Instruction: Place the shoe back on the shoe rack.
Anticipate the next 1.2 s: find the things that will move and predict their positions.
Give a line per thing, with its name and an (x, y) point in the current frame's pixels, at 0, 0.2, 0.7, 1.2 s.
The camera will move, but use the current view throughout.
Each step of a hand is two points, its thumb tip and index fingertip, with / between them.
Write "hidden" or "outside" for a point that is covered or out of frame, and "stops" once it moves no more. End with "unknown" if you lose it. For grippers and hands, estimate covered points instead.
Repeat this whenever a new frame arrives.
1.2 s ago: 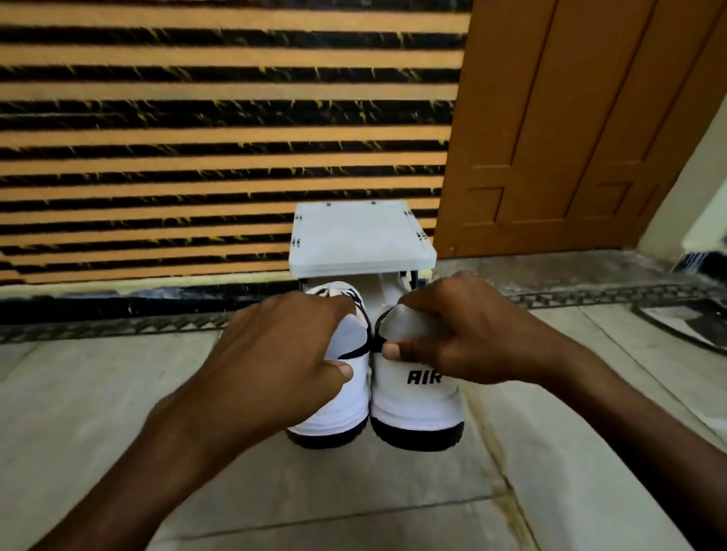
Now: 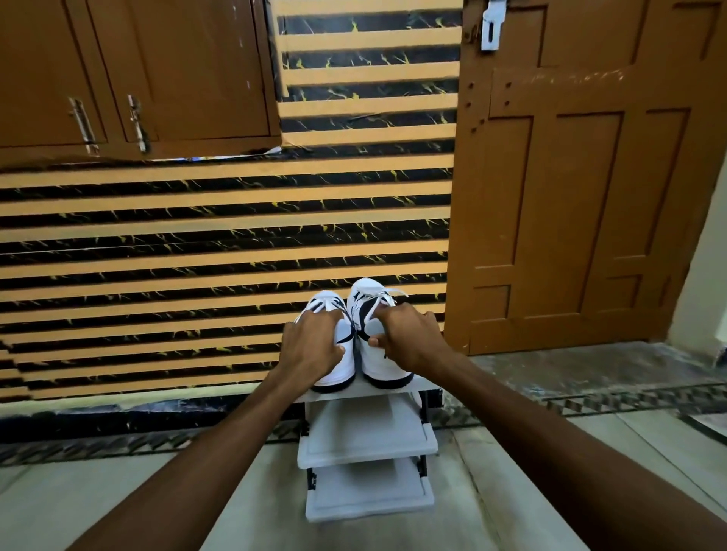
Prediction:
left hand: (341, 340)/(339, 321) (343, 336)/(343, 316) (357, 337)/(350, 311) (347, 351)/(336, 321)
right hand: (369, 336)/(374, 317) (369, 332)/(374, 317) (365, 332)/(375, 310) (385, 369)/(395, 321)

